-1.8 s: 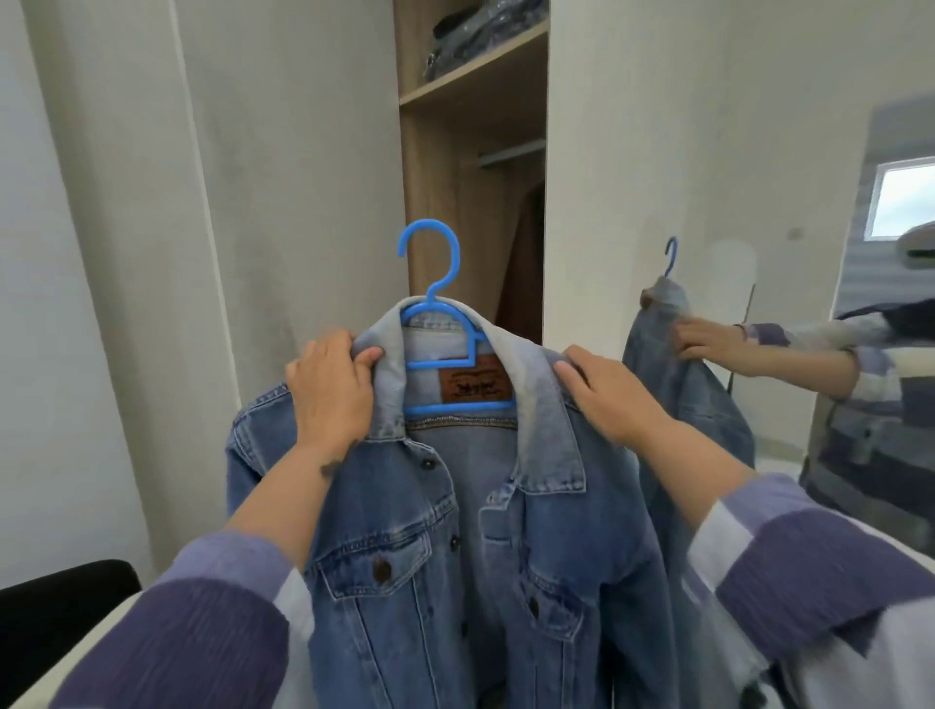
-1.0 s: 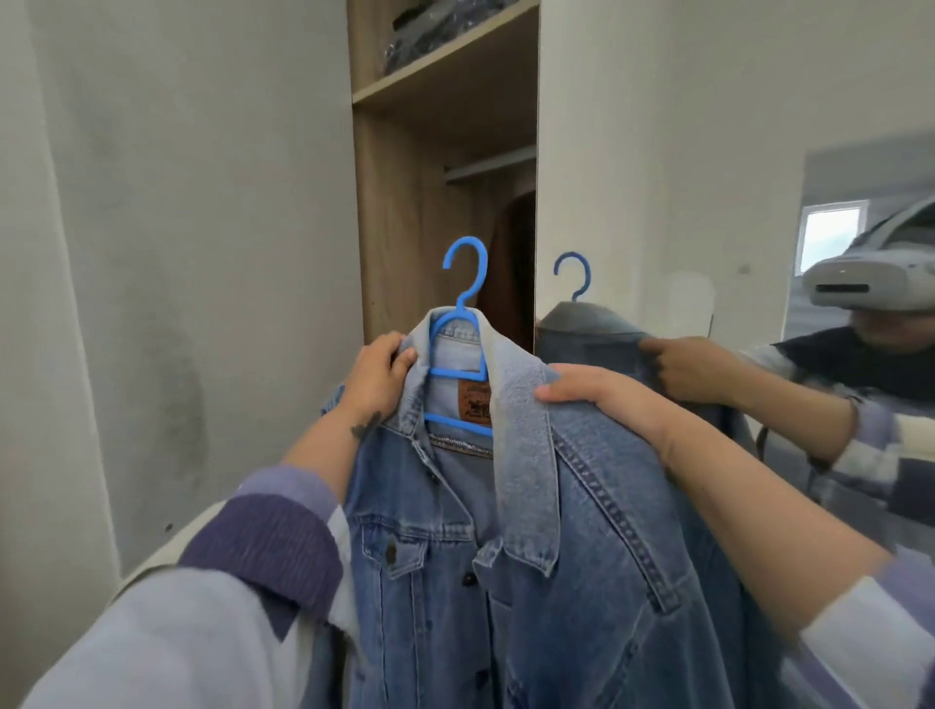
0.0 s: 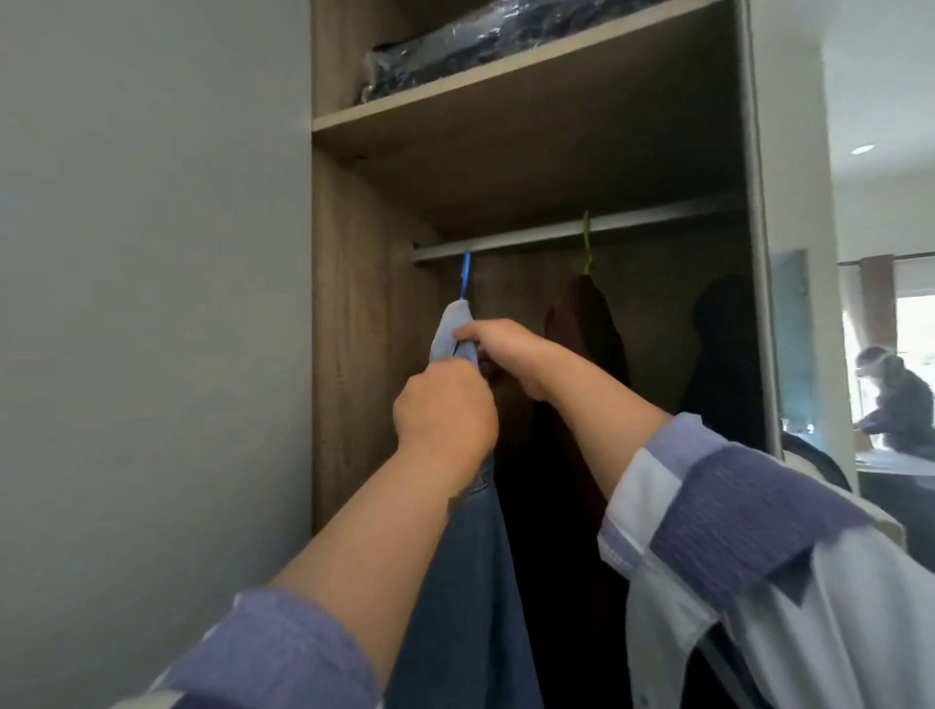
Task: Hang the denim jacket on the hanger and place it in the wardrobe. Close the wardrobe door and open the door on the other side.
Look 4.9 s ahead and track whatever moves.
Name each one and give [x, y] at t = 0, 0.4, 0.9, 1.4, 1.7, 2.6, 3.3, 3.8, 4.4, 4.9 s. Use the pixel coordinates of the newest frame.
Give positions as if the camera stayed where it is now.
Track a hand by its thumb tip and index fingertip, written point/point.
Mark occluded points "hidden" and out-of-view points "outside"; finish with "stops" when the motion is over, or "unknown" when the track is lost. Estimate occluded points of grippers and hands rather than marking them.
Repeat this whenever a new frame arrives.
denim jacket on blue hanger: [467, 585] [464, 460] [463, 409] [467, 452] [486, 473] [486, 586] [486, 586] [486, 586] [486, 586] hidden
white wardrobe door: [153, 395] [153, 395] [153, 395] [153, 395] [153, 395] [153, 395] [10, 560] outside outside [684, 679]
left hand: [472, 369]/[460, 362] [421, 266]/[414, 283] [403, 199]/[410, 223] [445, 304]/[452, 320] [463, 324]/[463, 345] [327, 639]/[303, 576] unknown
right hand: [454, 335]/[452, 353] [479, 252]/[477, 264] [575, 300]/[583, 291] [579, 314]/[583, 290] [583, 334]/[586, 298] [438, 534]/[432, 468] unknown

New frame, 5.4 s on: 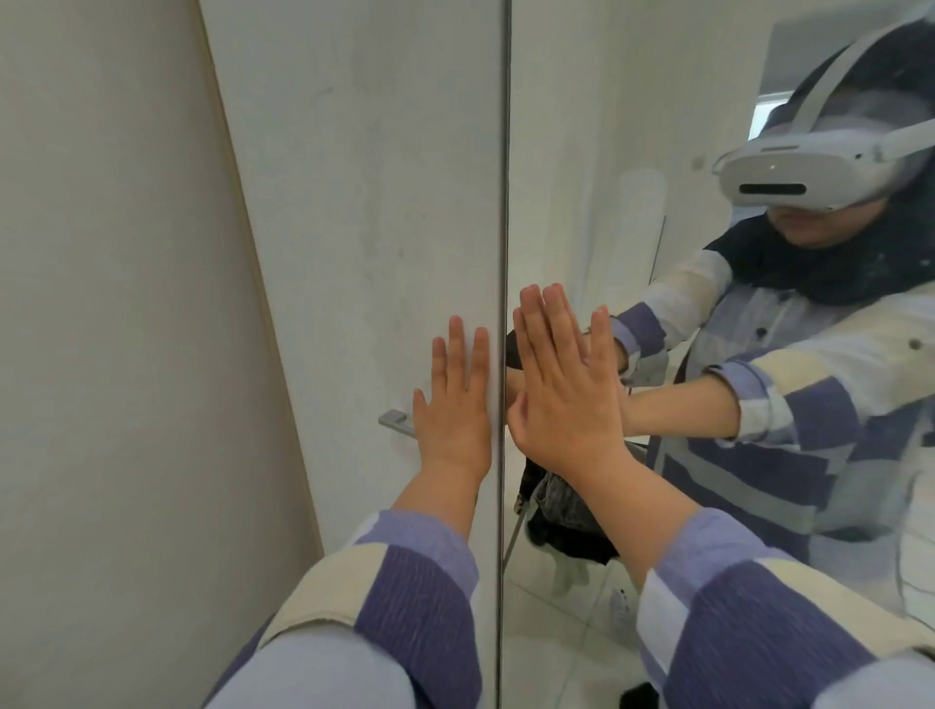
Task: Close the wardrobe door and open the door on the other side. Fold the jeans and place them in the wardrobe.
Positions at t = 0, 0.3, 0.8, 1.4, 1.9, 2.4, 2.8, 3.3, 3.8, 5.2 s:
white wardrobe door: [387, 307] [378, 317] [471, 402] stops
left hand: [476, 408]/[472, 327] [503, 445]/[473, 334] outside outside outside unknown
right hand: [525, 382]/[525, 298] [544, 387]/[562, 326] outside outside unknown

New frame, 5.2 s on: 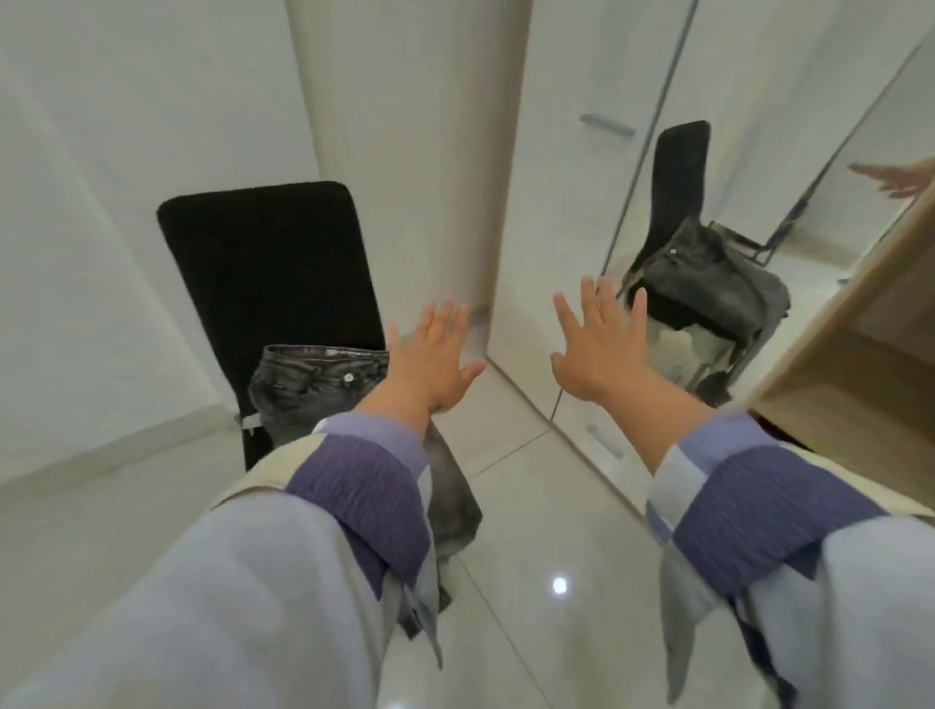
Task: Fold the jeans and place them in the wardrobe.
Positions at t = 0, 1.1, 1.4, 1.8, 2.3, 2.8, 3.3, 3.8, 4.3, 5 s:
dark grey jeans: [329, 395] [356, 405] [360, 416] [360, 406] [370, 418] [487, 408] [648, 295] [628, 330] [591, 355] [327, 219]
left hand: [482, 356]/[462, 302] [302, 372]/[299, 337] [296, 376]/[296, 348] [295, 360]/[284, 351] [280, 365]/[262, 358] [374, 278]/[346, 278] [542, 52]/[520, 67] [488, 4]/[424, 72] outside outside
right hand: [552, 343]/[561, 285] [402, 368]/[387, 336] [400, 369]/[388, 353] [415, 353]/[405, 341] [439, 338]/[427, 327] [506, 260]/[503, 257] outside/[578, 43] [590, 113]/[566, 61] [566, 26]/outside [332, 9]/outside

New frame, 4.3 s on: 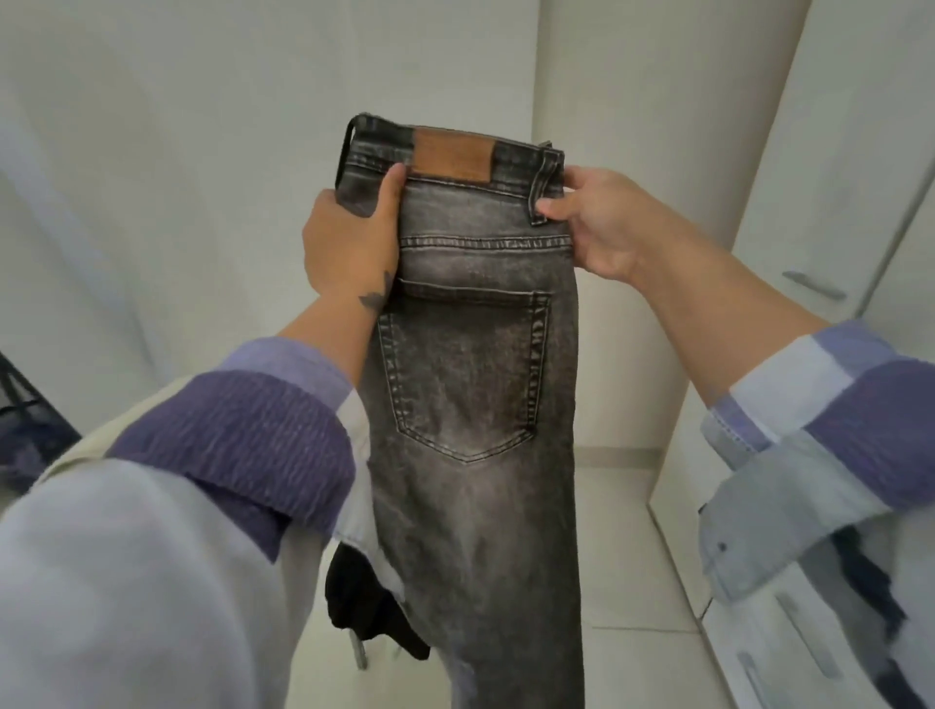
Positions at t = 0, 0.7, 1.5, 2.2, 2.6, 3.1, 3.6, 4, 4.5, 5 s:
dark grey jeans: [475, 439] [424, 324] [425, 440] [435, 516] [440, 535] [448, 541] [449, 542] [449, 551] [454, 451] [455, 419]
left hand: [397, 161]/[371, 199] [391, 161]/[368, 169] [407, 354]/[402, 355] [411, 544]/[419, 529] [438, 563]/[433, 548] [432, 520]/[397, 499] [425, 511]/[409, 510] [430, 533]/[418, 548] [428, 414]/[417, 417] [424, 423]/[412, 423]
right hand: [534, 214]/[514, 180] [479, 195]/[472, 166] [481, 374]/[470, 359] [500, 579]/[488, 559] [481, 611]/[458, 598] [475, 512]/[500, 506] [472, 509]/[480, 515] [476, 526]/[483, 529] [484, 416]/[493, 414] [484, 423]/[495, 419]

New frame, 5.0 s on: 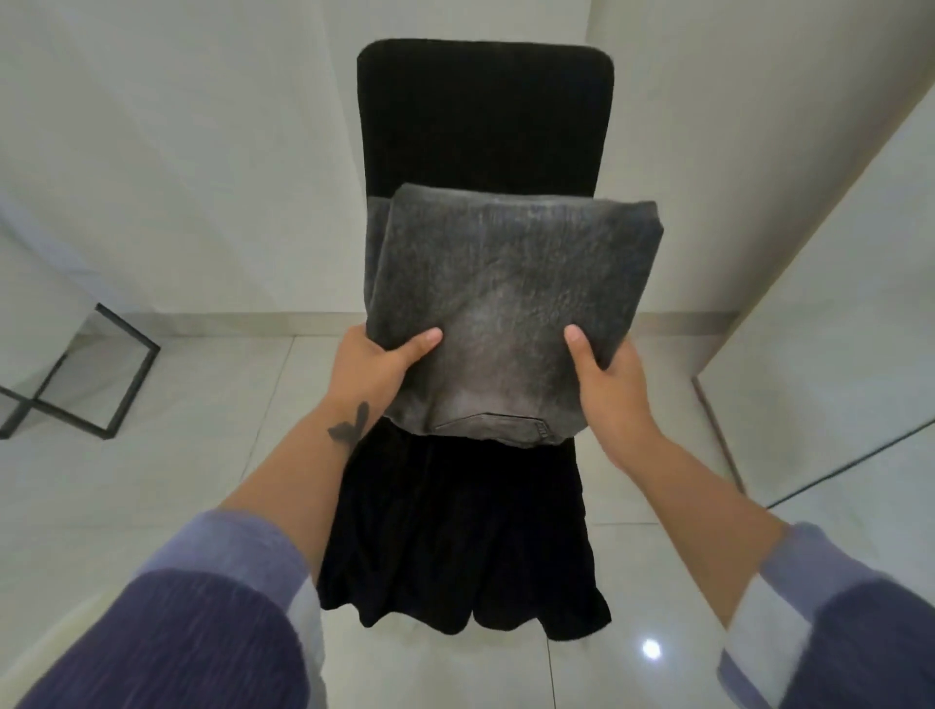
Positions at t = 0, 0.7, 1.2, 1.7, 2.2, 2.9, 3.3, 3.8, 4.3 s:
dark grey jeans: [504, 314] [480, 460] [474, 458] [493, 461] [868, 466] hidden hidden outside outside
left hand: [443, 327]/[414, 323] [454, 459]/[430, 416] [440, 475]/[395, 442] [447, 463]/[420, 479] [731, 421]/[663, 419] unknown
right hand: [571, 323]/[582, 309] [529, 464]/[555, 443] [533, 466]/[552, 478] [564, 467]/[576, 479] outside unknown

